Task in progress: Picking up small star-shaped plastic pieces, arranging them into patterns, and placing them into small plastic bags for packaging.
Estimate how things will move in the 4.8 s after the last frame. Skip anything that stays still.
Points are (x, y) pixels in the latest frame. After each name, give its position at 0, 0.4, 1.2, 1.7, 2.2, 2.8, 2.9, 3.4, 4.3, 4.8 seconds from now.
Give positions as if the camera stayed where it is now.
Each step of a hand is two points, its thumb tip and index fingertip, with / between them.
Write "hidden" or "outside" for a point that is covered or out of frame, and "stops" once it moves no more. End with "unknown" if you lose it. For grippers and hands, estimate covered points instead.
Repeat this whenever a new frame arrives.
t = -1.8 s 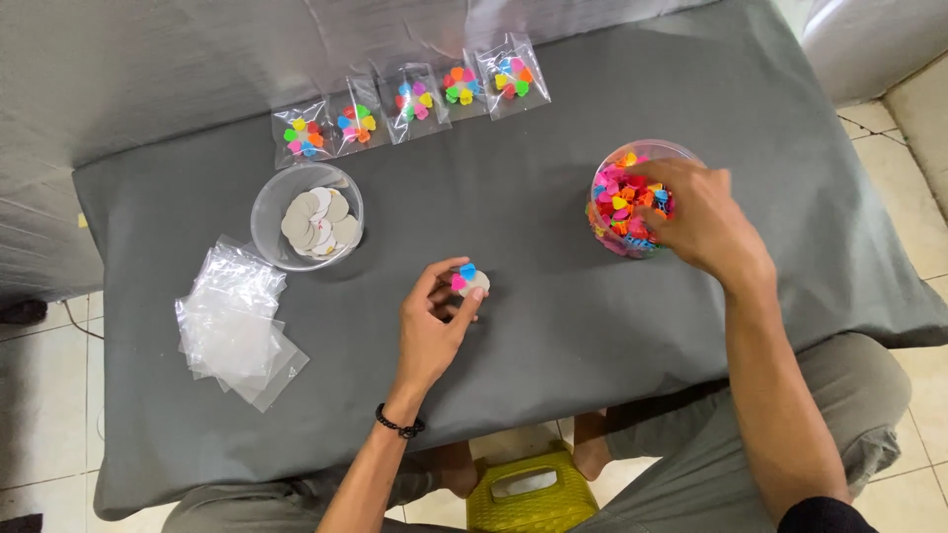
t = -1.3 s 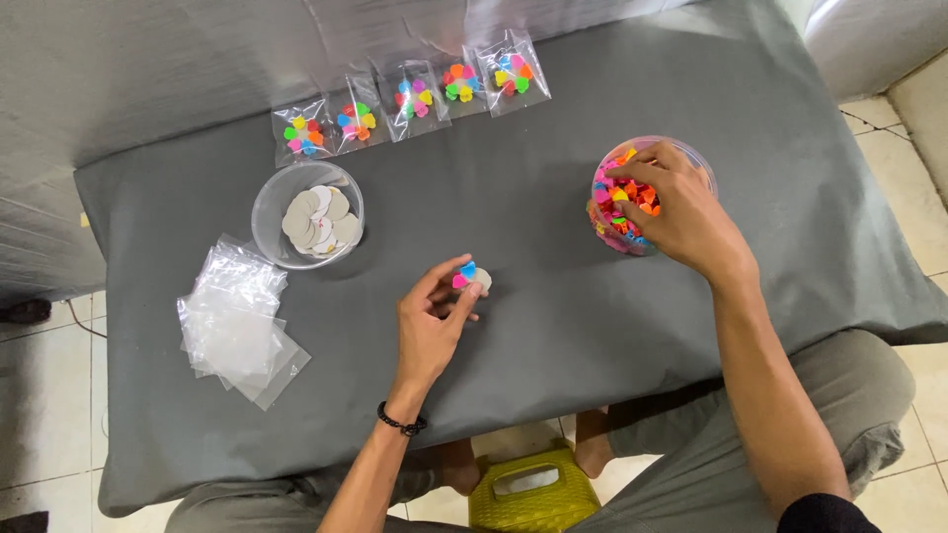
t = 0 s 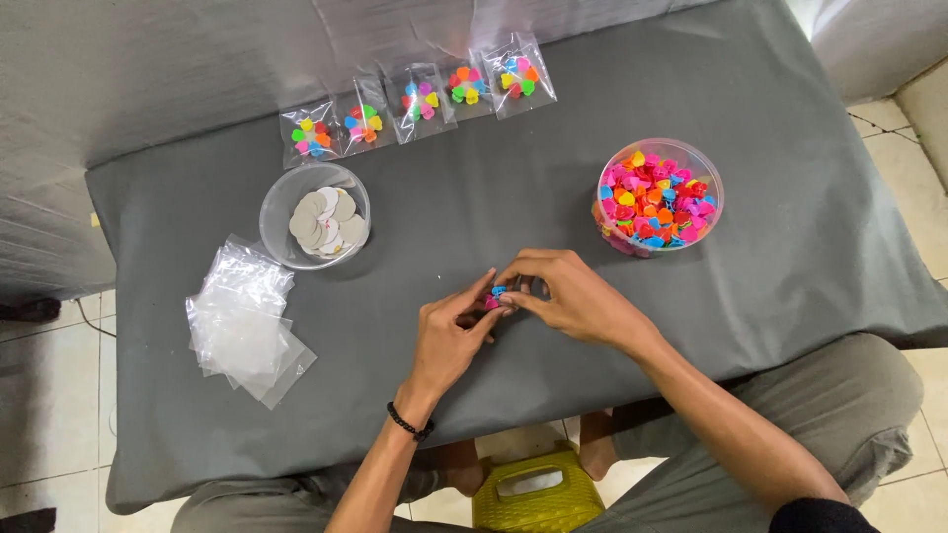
cardboard disc with colorful clips: (498, 299) (498, 298) (482, 284) (481, 284) (483, 284) (485, 287) (485, 286) (491, 291) stops
left hand: (504, 311)/(496, 269) (506, 312)/(497, 267) (487, 291)/(478, 257) (487, 291)/(477, 259) (488, 291)/(479, 261) (491, 293)/(483, 263) (490, 292)/(483, 264) (494, 296)/(489, 268) (501, 300)/(496, 269) (502, 302)/(497, 273)
right hand: (507, 300)/(500, 290) (505, 298)/(499, 289) (641, 181)/(629, 161) (631, 186)/(627, 164) (627, 193)/(619, 171) (626, 192)/(627, 179) (633, 183)/(633, 176) (517, 274)/(513, 267) (513, 288)/(502, 284) (511, 293)/(501, 284)

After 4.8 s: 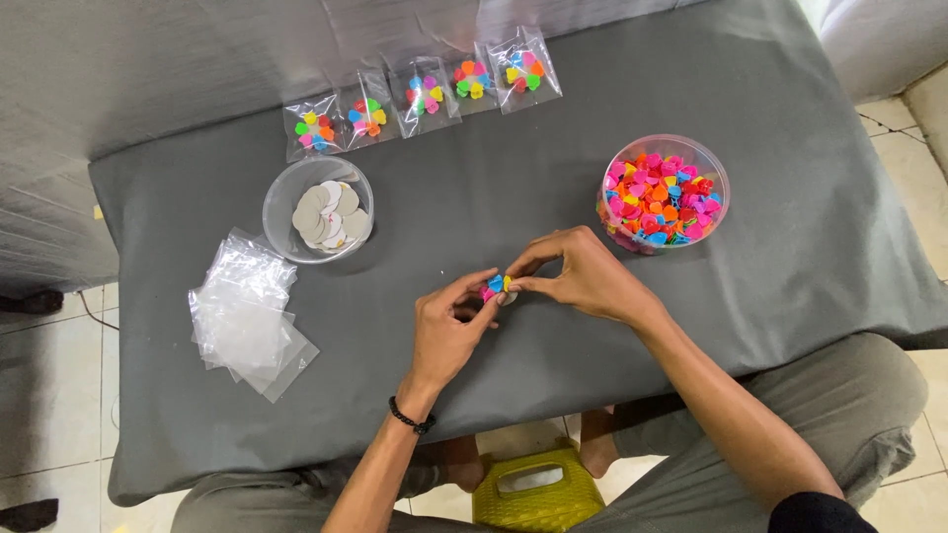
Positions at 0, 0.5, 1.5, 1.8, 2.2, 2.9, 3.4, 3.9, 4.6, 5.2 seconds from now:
cardboard disc with colorful clips: (498, 290) (499, 290) (488, 288) (490, 288) (481, 280) stops
yellow plastic clip: (507, 283) (507, 282) (499, 280) (496, 279) (472, 268) (468, 271) (480, 270) stops
blue plastic clip: hidden hidden hidden hidden (630, 176) (537, 228) (500, 265) (633, 178) hidden hidden
left hand: (504, 299)/(500, 270) (503, 299)/(500, 270) (492, 287)/(486, 263) (492, 286)/(489, 269) (473, 280)/(475, 254) (474, 282)/(469, 266) (485, 282)/(481, 256) stops
right hand: (513, 290)/(504, 281) (517, 289)/(506, 284) (624, 206)/(615, 184) (625, 206)/(616, 191) (637, 179)/(630, 168) (535, 239)/(527, 220) (506, 271)/(490, 258) (636, 192)/(628, 165) (630, 221)/(625, 199) (632, 226)/(628, 170)

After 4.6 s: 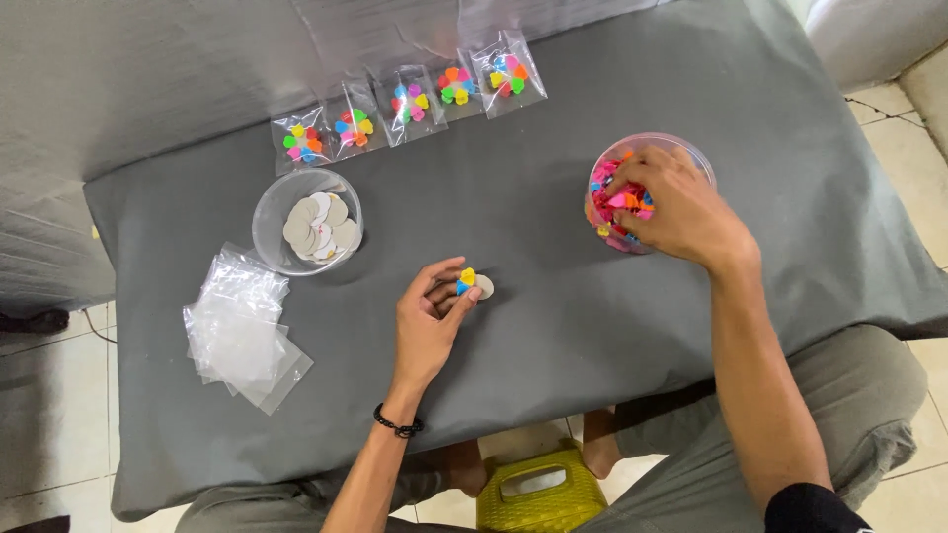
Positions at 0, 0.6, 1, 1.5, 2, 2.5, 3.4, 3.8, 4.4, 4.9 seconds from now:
right hand: (617, 221)/(611, 198) (617, 226)/(612, 169) (629, 218)/(632, 195) (629, 176)/(622, 172) (496, 280)/(485, 262) (496, 287)/(486, 273) (488, 288)/(477, 275) (550, 214)/(550, 198) (620, 192)/(618, 183) (603, 173)/(600, 166)

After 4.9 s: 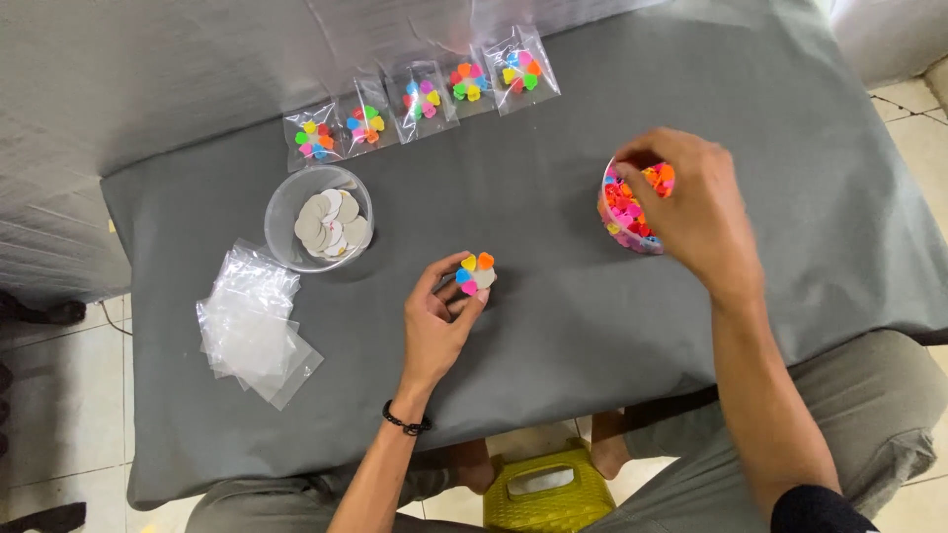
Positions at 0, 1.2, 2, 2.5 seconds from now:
cardboard disc with colorful clips: (477, 275) (459, 266) (467, 269) (468, 270)
yellow plastic clip: (470, 262) (451, 254) (459, 259) (459, 260)
orange plastic clip: (486, 261) (467, 252) (477, 256) (475, 255)
left hand: (484, 295)/(467, 254) (464, 280)/(448, 244) (479, 287)/(459, 252) (484, 288)/(458, 248)
right hand: (617, 172)/(614, 165) (493, 276)/(482, 246) (494, 275)/(490, 251) (491, 275)/(488, 252)

